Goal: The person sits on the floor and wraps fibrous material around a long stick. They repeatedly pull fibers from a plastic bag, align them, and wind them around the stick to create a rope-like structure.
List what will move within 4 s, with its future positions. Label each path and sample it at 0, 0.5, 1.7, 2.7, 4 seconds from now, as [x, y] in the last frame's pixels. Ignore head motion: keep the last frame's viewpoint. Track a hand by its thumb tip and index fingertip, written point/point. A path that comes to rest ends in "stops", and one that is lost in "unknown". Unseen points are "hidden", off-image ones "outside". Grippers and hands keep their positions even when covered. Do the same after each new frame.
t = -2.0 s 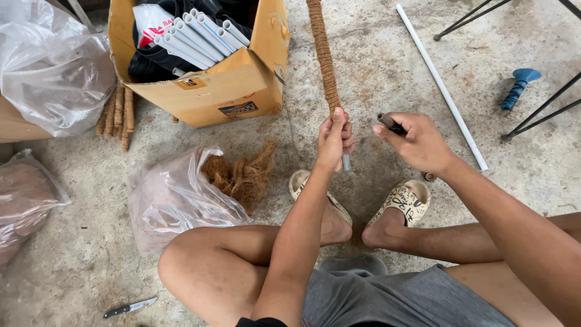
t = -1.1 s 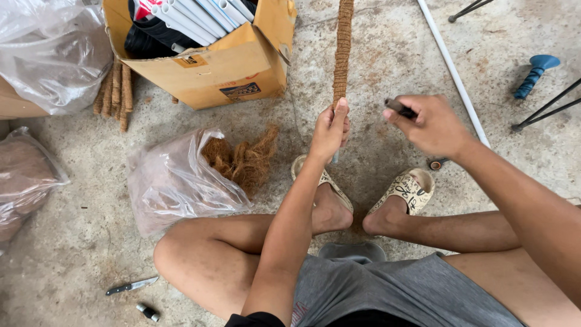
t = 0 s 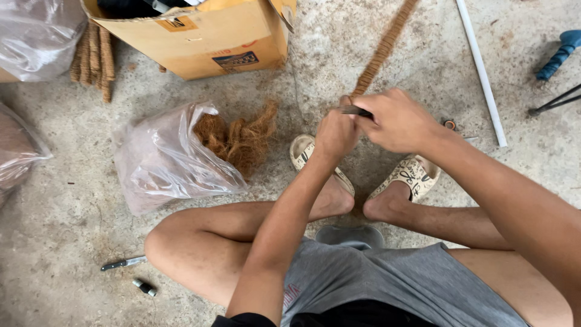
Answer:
coir-wrapped pipe: [385, 47] [469, 174] [387, 227] outside [356, 42]
small black thread spool: [357, 112] [370, 129] [341, 141] [372, 104] [365, 94]
left hand: [355, 117]/[347, 110] [359, 185]/[359, 168] [321, 126]/[316, 138] [306, 65]/[317, 97] [341, 89]/[338, 87]
right hand: [362, 121]/[361, 119] [362, 146]/[384, 133] [332, 146]/[329, 151] [357, 101]/[359, 108] [355, 100]/[357, 106]

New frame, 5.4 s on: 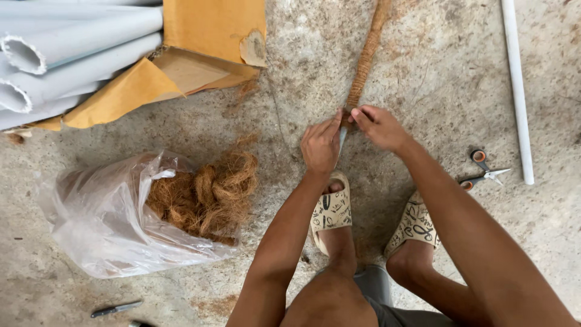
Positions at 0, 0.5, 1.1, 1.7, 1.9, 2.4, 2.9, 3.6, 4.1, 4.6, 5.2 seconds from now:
coir-wrapped pipe: [369, 50] [364, 53] [360, 53] [357, 53] [352, 54] [360, 56] [360, 56] [361, 57] [359, 55] [372, 50] [350, 19]
small black thread spool: [350, 116] [350, 113] [354, 112] [349, 118] [349, 118] [346, 116] [348, 118] [329, 129] [325, 113] [284, 143] [315, 142]
left hand: [337, 126]/[341, 111] [346, 123]/[344, 115] [345, 122]/[337, 109] [345, 129]/[346, 113] [348, 126]/[348, 107] [354, 121]/[346, 112] [350, 122]/[344, 112] [337, 131]/[330, 135] [341, 105]/[336, 129] [296, 129]/[293, 156] [320, 140]/[320, 147]
right hand: [353, 112]/[353, 125] [353, 108]/[358, 125] [355, 104]/[363, 110] [345, 103]/[357, 117] [354, 102]/[356, 108] [346, 101]/[357, 105] [341, 102]/[359, 111] [345, 103]/[361, 109] [342, 107]/[359, 117] [340, 102]/[352, 113] [341, 108]/[376, 116]

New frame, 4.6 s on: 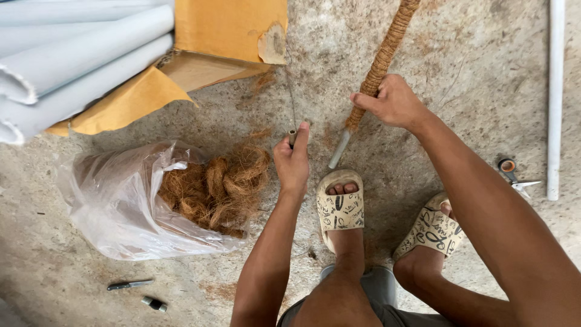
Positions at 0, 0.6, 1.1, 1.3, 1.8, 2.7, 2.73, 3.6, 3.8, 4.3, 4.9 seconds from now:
coir-wrapped pipe: [390, 45] [368, 10] [325, 118] stops
small black thread spool: [292, 138] [324, 138] [336, 107] [329, 109] stops
left hand: [305, 126]/[301, 153] [329, 137]/[329, 144] [341, 138]/[324, 117] [342, 186]/[339, 169] [306, 282]/[315, 273] [212, 240]/[206, 239] [213, 238]/[203, 235] [206, 216]/[189, 211] [195, 212]/[193, 208] [187, 214]/[192, 210] [180, 215]/[184, 210]
right hand: [352, 98]/[364, 110] [353, 103]/[389, 113] outside outside outside [225, 229]/[219, 210] [220, 229]/[213, 211] [210, 204]/[205, 199] [205, 198]/[200, 191] [202, 212]/[209, 199] [211, 210]/[215, 203]

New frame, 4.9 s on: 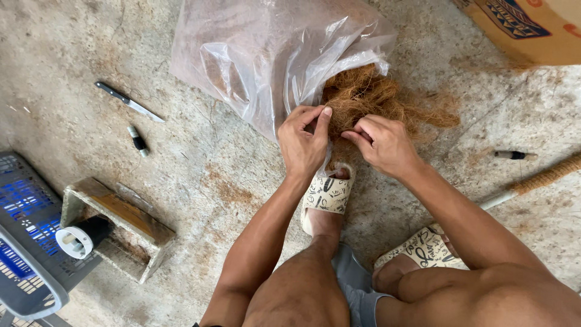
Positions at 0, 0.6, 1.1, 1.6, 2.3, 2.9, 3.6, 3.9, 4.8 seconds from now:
tuft of coconut fiber: [343, 114] [347, 119] [319, 85] [256, 69] hidden outside [248, 267] [311, 269] hidden
left hand: [324, 112]/[323, 110] [353, 128]/[338, 113] [310, 78]/[311, 74] [235, 62]/[241, 48] unknown
right hand: [347, 136]/[356, 135] [355, 148]/[355, 139] [355, 160]/[359, 159] [354, 162]/[358, 148] unknown

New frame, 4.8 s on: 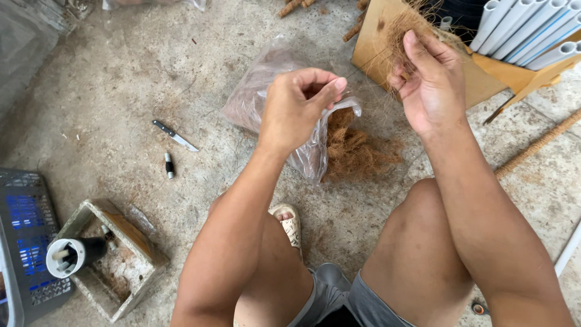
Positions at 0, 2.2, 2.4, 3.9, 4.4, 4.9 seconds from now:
tuft of coconut fiber: [404, 41] hidden hidden hidden hidden [505, 214]
right hand: [410, 39]/[405, 36] [403, 139]/[398, 131] [435, 176]/[432, 170] unknown

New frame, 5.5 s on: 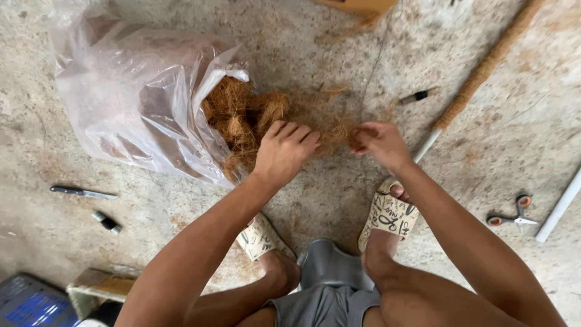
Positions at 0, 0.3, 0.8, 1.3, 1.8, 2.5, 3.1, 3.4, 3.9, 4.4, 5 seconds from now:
tuft of coconut fiber: [347, 134] [333, 132] [341, 129] [384, 123] [333, 135] [318, 144] [411, 160] [412, 171] [476, 186] outside outside
left hand: [310, 146]/[312, 135] [314, 137]/[310, 132] [314, 129]/[303, 117] [297, 111]/[289, 110] [309, 117]/[297, 116] [298, 108]/[286, 110] [336, 140]/[313, 111] [403, 184]/[381, 179] [339, 210]/[309, 175] outside/[294, 290] outside
right hand: [356, 136]/[352, 135] [338, 147]/[336, 133] [340, 137]/[339, 131] [367, 128]/[369, 123] [324, 140]/[324, 138] [310, 152]/[310, 149] [410, 160]/[411, 154] [404, 169]/[405, 164] [480, 186]/[475, 180] outside/[312, 324] outside

